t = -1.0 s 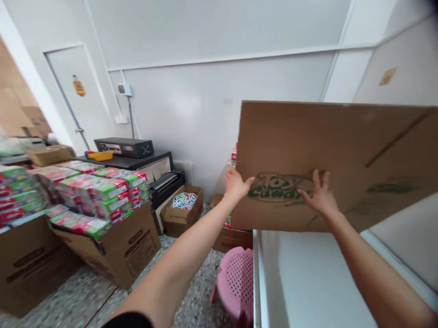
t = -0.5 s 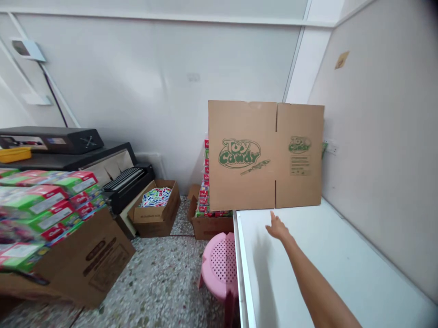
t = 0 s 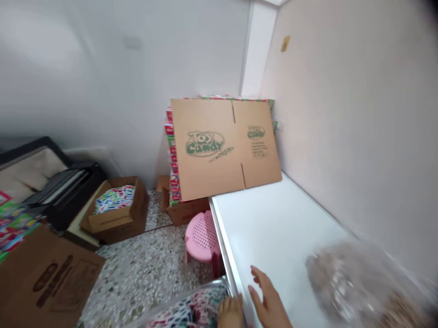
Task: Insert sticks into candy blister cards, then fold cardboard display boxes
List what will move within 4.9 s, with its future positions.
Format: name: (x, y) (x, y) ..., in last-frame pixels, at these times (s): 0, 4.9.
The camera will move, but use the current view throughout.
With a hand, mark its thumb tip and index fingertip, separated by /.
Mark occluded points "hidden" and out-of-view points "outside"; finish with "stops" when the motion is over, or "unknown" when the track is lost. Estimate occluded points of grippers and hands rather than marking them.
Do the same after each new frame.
clear plastic bag of sticks: (366, 290) outside

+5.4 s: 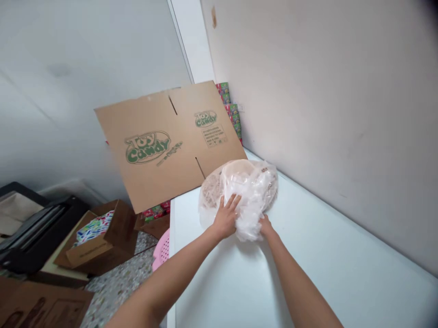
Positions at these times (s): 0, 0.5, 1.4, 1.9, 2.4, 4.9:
clear plastic bag of sticks: (240, 196) (239, 181) (231, 164) stops
left hand: (240, 224)/(246, 209) (248, 196)/(258, 188) (237, 225)/(240, 209) outside/(231, 321) outside outside/(211, 319)
right hand: (249, 217)/(251, 213) (269, 236)/(270, 227) (264, 239)/(265, 230) unknown

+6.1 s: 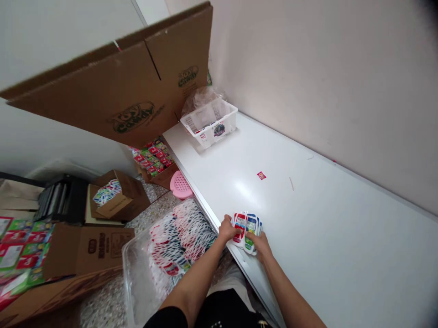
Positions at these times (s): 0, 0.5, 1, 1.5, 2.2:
stack of candy blister cards: (246, 231) (250, 229) (268, 238) (272, 250) (165, 294)
left hand: (242, 233)/(232, 222) (249, 230)/(240, 213) (263, 251)/(262, 222) (270, 266)/(263, 242) (166, 304)/(164, 296)
right hand: (248, 230)/(248, 232) (254, 233)/(255, 224) (274, 249)/(270, 231) (275, 260)/(274, 247) (182, 290)/(177, 280)

